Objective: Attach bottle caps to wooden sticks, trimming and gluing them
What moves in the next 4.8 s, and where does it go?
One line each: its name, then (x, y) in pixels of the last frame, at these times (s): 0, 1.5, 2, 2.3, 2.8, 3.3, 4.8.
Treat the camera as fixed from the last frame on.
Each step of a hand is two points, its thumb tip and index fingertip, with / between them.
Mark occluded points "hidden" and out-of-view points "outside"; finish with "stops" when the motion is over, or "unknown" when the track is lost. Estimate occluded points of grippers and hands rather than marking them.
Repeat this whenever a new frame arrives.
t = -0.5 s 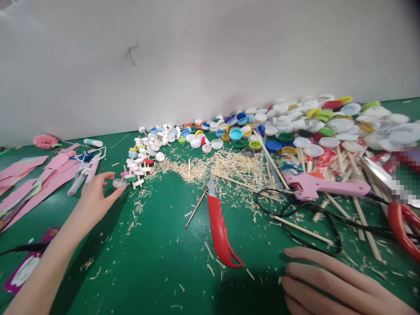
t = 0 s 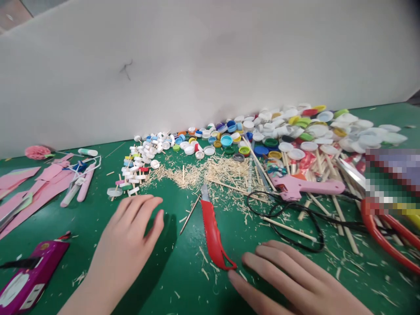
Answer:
red utility knife: (211, 229) (240, 252) (239, 252) (238, 252) (236, 252) (245, 263) (242, 245)
long wooden stick: hidden hidden hidden hidden (395, 120) (223, 197) (178, 257)
left hand: (161, 215)/(164, 204) (238, 174)/(237, 174) (333, 155)/(334, 162) (335, 164)/(332, 171) (398, 105)/(400, 106) (220, 140)/(224, 149) (173, 219)/(187, 221)
right hand: (269, 300)/(232, 277) (273, 269)/(258, 259) unknown

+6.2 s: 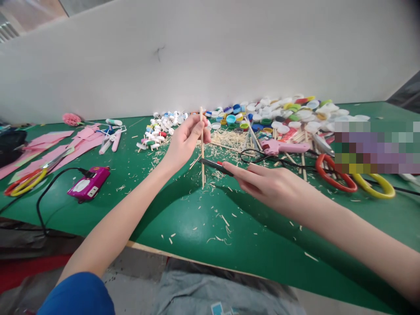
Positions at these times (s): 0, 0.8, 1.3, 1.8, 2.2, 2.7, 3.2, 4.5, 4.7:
red utility knife: (235, 173) (236, 194) (237, 169) (235, 172) (234, 174) (231, 179) (230, 182) stops
right hand: (241, 183)/(223, 163) (242, 198)/(225, 184) (249, 178)/(232, 164) unknown

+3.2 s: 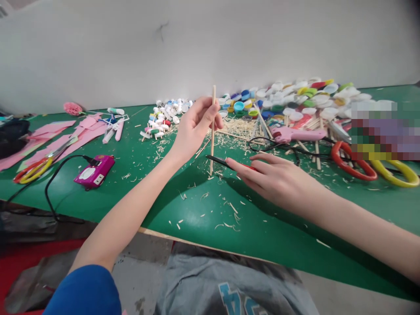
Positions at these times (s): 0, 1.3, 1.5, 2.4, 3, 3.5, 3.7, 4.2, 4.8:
red utility knife: (241, 170) (242, 170) (240, 172) (239, 173) (243, 175) (242, 179) (239, 182) (240, 178) (239, 178)
left hand: (222, 103)/(222, 109) (211, 107)/(216, 112) (211, 106)/(215, 112) (210, 106)/(214, 111) (213, 106)/(216, 111) (212, 106)/(214, 110) (212, 107)/(215, 110) (216, 107)/(217, 110) (220, 107)/(219, 111)
right hand: (246, 177)/(228, 162) (249, 177)/(231, 165) (243, 180)/(228, 164) (246, 180)/(229, 165) (251, 181)/(230, 170) (247, 184)/(226, 172) (249, 185)/(227, 174) (245, 184)/(225, 171) (249, 185)/(229, 172)

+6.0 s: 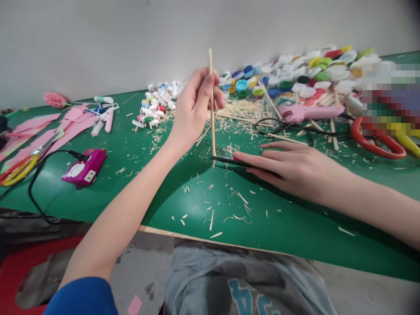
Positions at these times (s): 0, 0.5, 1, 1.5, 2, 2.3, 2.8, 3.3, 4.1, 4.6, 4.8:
red utility knife: (251, 165) (264, 153) (350, 121) (348, 122) (355, 119) (346, 111) (296, 143) (291, 146) (298, 148) (297, 155) (303, 153)
long wooden stick: (212, 107) (205, 76) (311, 143) (305, 157) (305, 160) (278, 142) (270, 134) (259, 134) (262, 135) stops
left hand: (218, 70)/(221, 87) (206, 59)/(215, 64) (280, 173)/(336, 183) (275, 202)/(283, 200) (303, 164)/(286, 154) (296, 143)/(289, 155) (286, 136)/(277, 148) (293, 152)/(270, 152) (302, 167)/(268, 158) (299, 162)/(274, 158) (294, 159)/(267, 165)
right hand: (253, 171)/(235, 154) (268, 158)/(259, 147) (345, 89)/(326, 122) (331, 102)/(326, 123) (341, 96)/(332, 121) (331, 103)/(318, 125) (286, 142)/(289, 145) (279, 148)/(283, 146) (274, 146)/(283, 151) (274, 149)/(282, 152) (286, 137)/(294, 142)

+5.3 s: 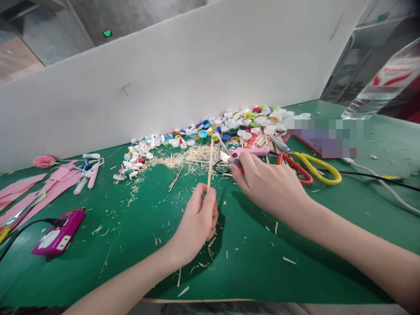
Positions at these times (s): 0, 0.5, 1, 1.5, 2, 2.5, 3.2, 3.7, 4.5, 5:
red utility knife: (256, 166) (235, 193) (266, 159) (239, 192) (240, 190) (237, 192) (243, 190) (245, 189) (228, 179) (225, 189)
long wooden stick: (209, 182) (207, 184) (206, 180) (211, 180) (209, 185) (211, 185) (211, 188) (210, 189) (194, 182) (198, 180)
left hand: (218, 187)/(213, 203) (225, 195)/(219, 200) (215, 188)/(214, 203) (216, 189)/(218, 203) (226, 195)/(217, 206) (232, 201)/(219, 203) (224, 191)/(214, 208) (227, 188)/(215, 207) (201, 188)/(202, 202) (214, 190)/(209, 197)
right hand: (233, 167)/(245, 166) (216, 194)/(227, 192) (241, 160)/(252, 161) (221, 190)/(230, 189) (219, 188)/(231, 189) (219, 189)/(229, 189) (221, 182)/(231, 185) (222, 184)/(231, 187) (208, 177)/(219, 180) (205, 190)/(214, 188)

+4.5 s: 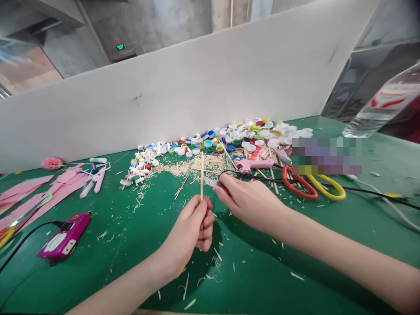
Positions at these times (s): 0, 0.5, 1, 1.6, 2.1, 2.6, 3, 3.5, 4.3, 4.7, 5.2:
red utility knife: (235, 191) (231, 201) (228, 200) (257, 180) (232, 202) (235, 201) (258, 182) (231, 197) (234, 196) (236, 197) (238, 199)
left hand: (209, 199)/(210, 212) (222, 201)/(216, 207) unknown
right hand: (216, 187)/(225, 191) (212, 201)/(220, 199) (217, 197)/(219, 195) (233, 172)/(245, 174) (215, 202)/(221, 198) (221, 198)/(220, 194) (236, 175)/(246, 175) (214, 198)/(219, 194) (214, 187)/(221, 187) (217, 188)/(223, 187) (219, 188)/(223, 187)

